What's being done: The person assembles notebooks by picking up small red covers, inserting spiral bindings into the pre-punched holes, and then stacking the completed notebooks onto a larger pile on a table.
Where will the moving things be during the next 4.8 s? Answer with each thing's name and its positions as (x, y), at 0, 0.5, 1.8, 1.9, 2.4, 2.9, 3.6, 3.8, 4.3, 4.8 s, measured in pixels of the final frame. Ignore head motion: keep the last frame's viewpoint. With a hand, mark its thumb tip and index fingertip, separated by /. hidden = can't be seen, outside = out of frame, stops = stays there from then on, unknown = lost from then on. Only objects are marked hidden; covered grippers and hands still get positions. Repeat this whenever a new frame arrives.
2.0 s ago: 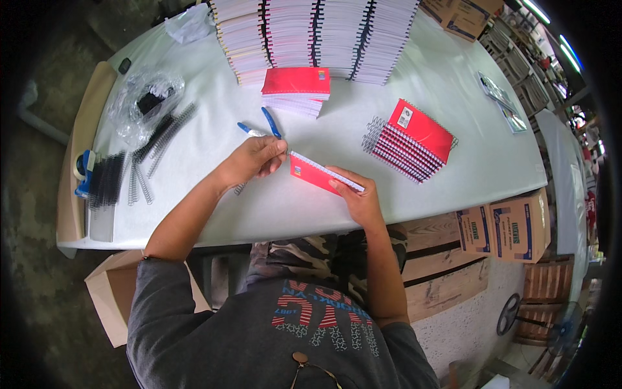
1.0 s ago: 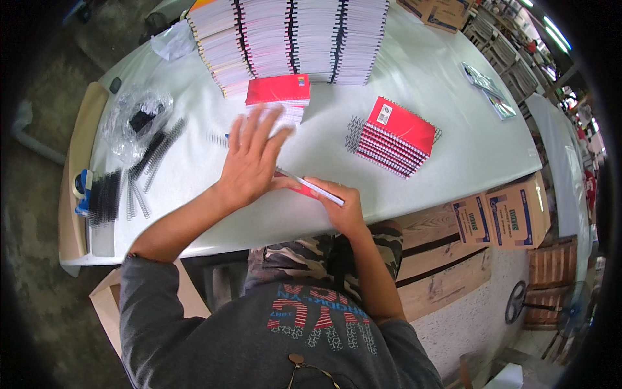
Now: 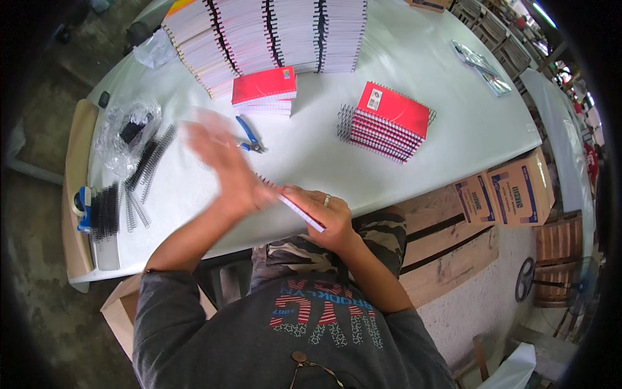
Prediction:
small red notebook: (296, 207) (317, 204) (313, 204) (311, 204) (304, 207) (392, 84) (396, 104) stops
small red notebook: (264, 85) (264, 85) (264, 85) (264, 85) (264, 85) (264, 85) (264, 85) (264, 85) (264, 85) (292, 164)
black spiral binding coil: (258, 177) (262, 167) (329, 182) (329, 183) (324, 196) (401, 66) (404, 91) stops
left hand: (283, 187)/(232, 127) (313, 249)/(303, 196) (298, 177)/(306, 166) (298, 178)/(306, 168) (290, 191)/(296, 179) (361, 70)/(350, 63) (359, 90)/(349, 99) (358, 91)/(349, 100) (251, 109)/(254, 86) (252, 167)/(256, 142)
right hand: (307, 206)/(293, 187) (317, 206)/(308, 181) (320, 182)/(321, 176) (317, 184)/(319, 176) (308, 199)/(314, 188) (451, 136)/(453, 124) (403, 128)/(419, 128) (402, 129)/(418, 130) (369, 155)/(393, 144) (311, 169)/(308, 154)

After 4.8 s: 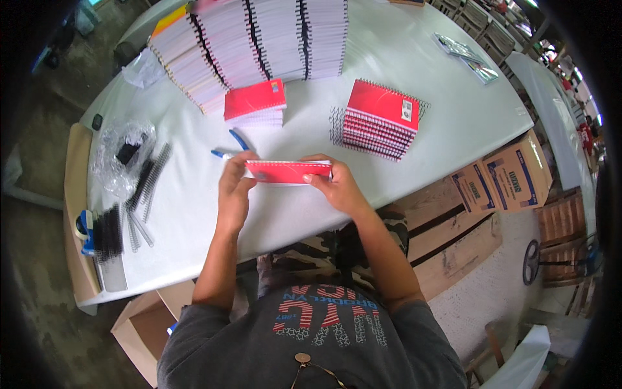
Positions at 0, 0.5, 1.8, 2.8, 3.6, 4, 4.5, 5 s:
small red notebook: (288, 172) (289, 176) (292, 175) (289, 178) (291, 193) (294, 209) (318, 204) (318, 211)
black spiral binding coil: hidden hidden hidden (225, 165) (215, 152) (222, 163) (274, 176) (261, 163)
left hand: (249, 179)/(250, 154) (274, 184)/(267, 163) (220, 172)/(223, 179) (250, 168)/(250, 157) (276, 203)/(243, 148) (294, 237)/(264, 189) (310, 253)/(310, 201) (320, 238)/(306, 179)
right hand: (307, 176)/(303, 161) (296, 180)/(298, 167) (304, 180)/(294, 164) (302, 183)/(293, 168) (306, 200)/(295, 180) (304, 210)/(287, 195) (320, 210)/(309, 185) (311, 211)/(303, 185)

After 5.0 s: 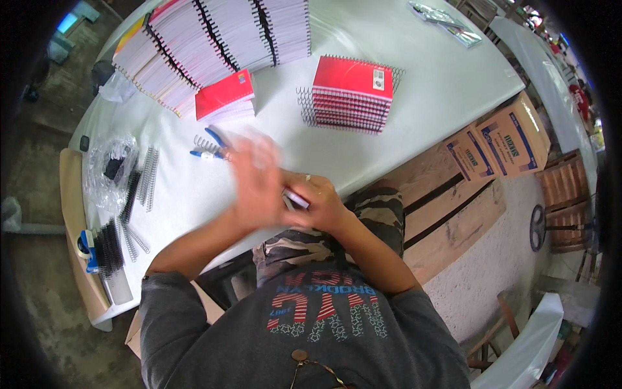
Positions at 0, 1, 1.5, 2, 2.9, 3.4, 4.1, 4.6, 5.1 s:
small red notebook: (294, 197) (237, 210) (232, 204) (267, 186) (289, 190) (284, 193) (282, 194) (278, 206) (355, 53)
black spiral binding coil: (231, 158) (213, 184) (231, 181) (249, 177) (295, 168) (286, 164) (289, 169) (290, 185) (345, 76)
left hand: (302, 226)/(281, 166) (274, 69)/(273, 30) (259, 71)/(259, 37) (278, 220)/(233, 161) (268, 162)/(271, 159) (265, 165)/(268, 164) (264, 171)/(272, 163) (263, 188)/(261, 184) (315, 52)/(304, 47)
right hand: (289, 198)/(275, 174) (244, 205)/(236, 189) (240, 208)/(232, 196) (269, 192)/(256, 174) (285, 176)/(288, 164) (279, 168)/(283, 160) (275, 175)/(281, 167) (274, 191)/(276, 181) (379, 83)/(400, 79)

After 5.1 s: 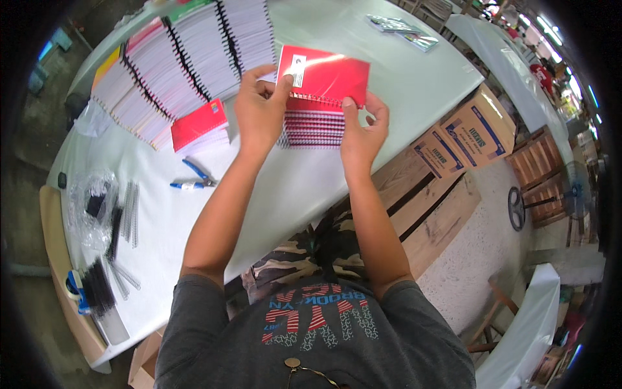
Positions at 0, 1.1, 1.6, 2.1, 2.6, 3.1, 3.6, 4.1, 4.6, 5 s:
small red notebook: (324, 76) (320, 97) stops
small red notebook: (199, 124) (199, 125) (201, 180) (197, 124) stops
small red notebook: hidden hidden (232, 177) (269, 161) (249, 182) (251, 189) stops
black spiral binding coil: (316, 99) (314, 112) stops
left hand: (288, 79)/(277, 74) (195, 146)/(197, 119) (225, 180)/(227, 175) (206, 132)/(195, 113) (211, 183)/(219, 173) (233, 202)/(229, 188) (144, 203)/(134, 197) (117, 212)/(113, 210) (203, 192)/(213, 210) (200, 184)/(207, 214)
right hand: (346, 101)/(366, 95) (321, 144)/(341, 120) (241, 225)/(240, 167) (282, 172)/(275, 166) (265, 188)/(264, 178) (262, 188)/(270, 174) (262, 192)/(250, 181) stops

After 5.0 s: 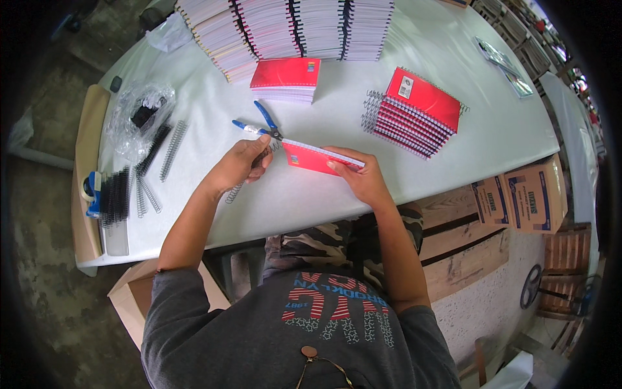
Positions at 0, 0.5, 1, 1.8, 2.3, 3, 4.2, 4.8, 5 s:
small red notebook: (319, 159) (318, 161) (317, 160) (317, 162) (326, 172) (325, 205) (339, 189) (315, 177) (343, 142)
black spiral binding coil: (253, 167) (248, 151) (249, 151) (259, 145) (264, 120) (271, 165) (316, 163) (312, 165) (357, 137)
left hand: (268, 133)/(263, 166) (277, 129)/(270, 142) (272, 126)/(264, 144) (281, 158)/(288, 142) (305, 225)/(306, 171) (318, 241)/(300, 185) (343, 246)/(350, 175) (334, 262)/(333, 195) (354, 246)/(342, 169)
right hand: (330, 163)/(324, 149) (329, 167)/(323, 154) (329, 166)/(323, 153) (328, 168)/(322, 153) (339, 183)/(334, 163) (334, 211)/(324, 189) (337, 196)/(340, 171) (320, 200)/(321, 174) (316, 209)/(350, 153)

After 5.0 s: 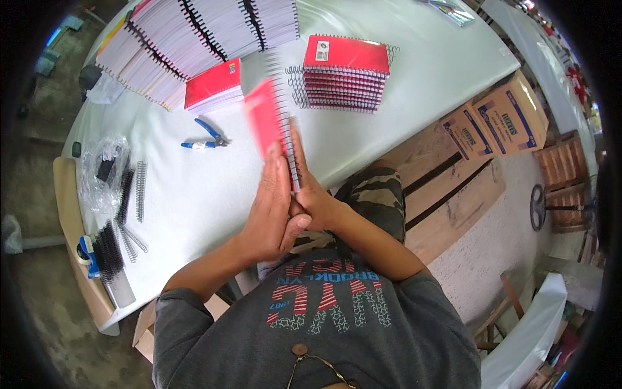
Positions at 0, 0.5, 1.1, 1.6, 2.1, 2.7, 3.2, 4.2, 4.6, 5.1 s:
small red notebook: (213, 84) (213, 84) (213, 84) (213, 84) (213, 84) (213, 84) (213, 84) (254, 137) (272, 146) (284, 145)
small red notebook: (270, 126) (281, 171) (298, 183) (297, 182) (294, 183) (340, 38) (346, 53) stops
black spiral binding coil: (283, 117) (310, 140) (305, 167) (307, 163) (308, 167) (345, 17) (352, 36) stops
left hand: (314, 223)/(279, 153) (270, 169)/(272, 151) (277, 169)/(275, 159) (280, 166)/(286, 155) (280, 173)/(286, 161) (298, 28)/(289, 25) (306, 49)/(305, 61) (220, 136)/(236, 125) (240, 153)/(244, 129) (262, 150)/(258, 129)
right hand: (270, 199)/(282, 134) (290, 187)/(282, 139) (295, 168)/(304, 156) (297, 167)/(297, 158) (298, 175)/(300, 161) (405, 66)/(408, 55) (382, 66)/(393, 59) (245, 167)/(237, 141) (291, 164)/(284, 149) (295, 150)/(302, 136)

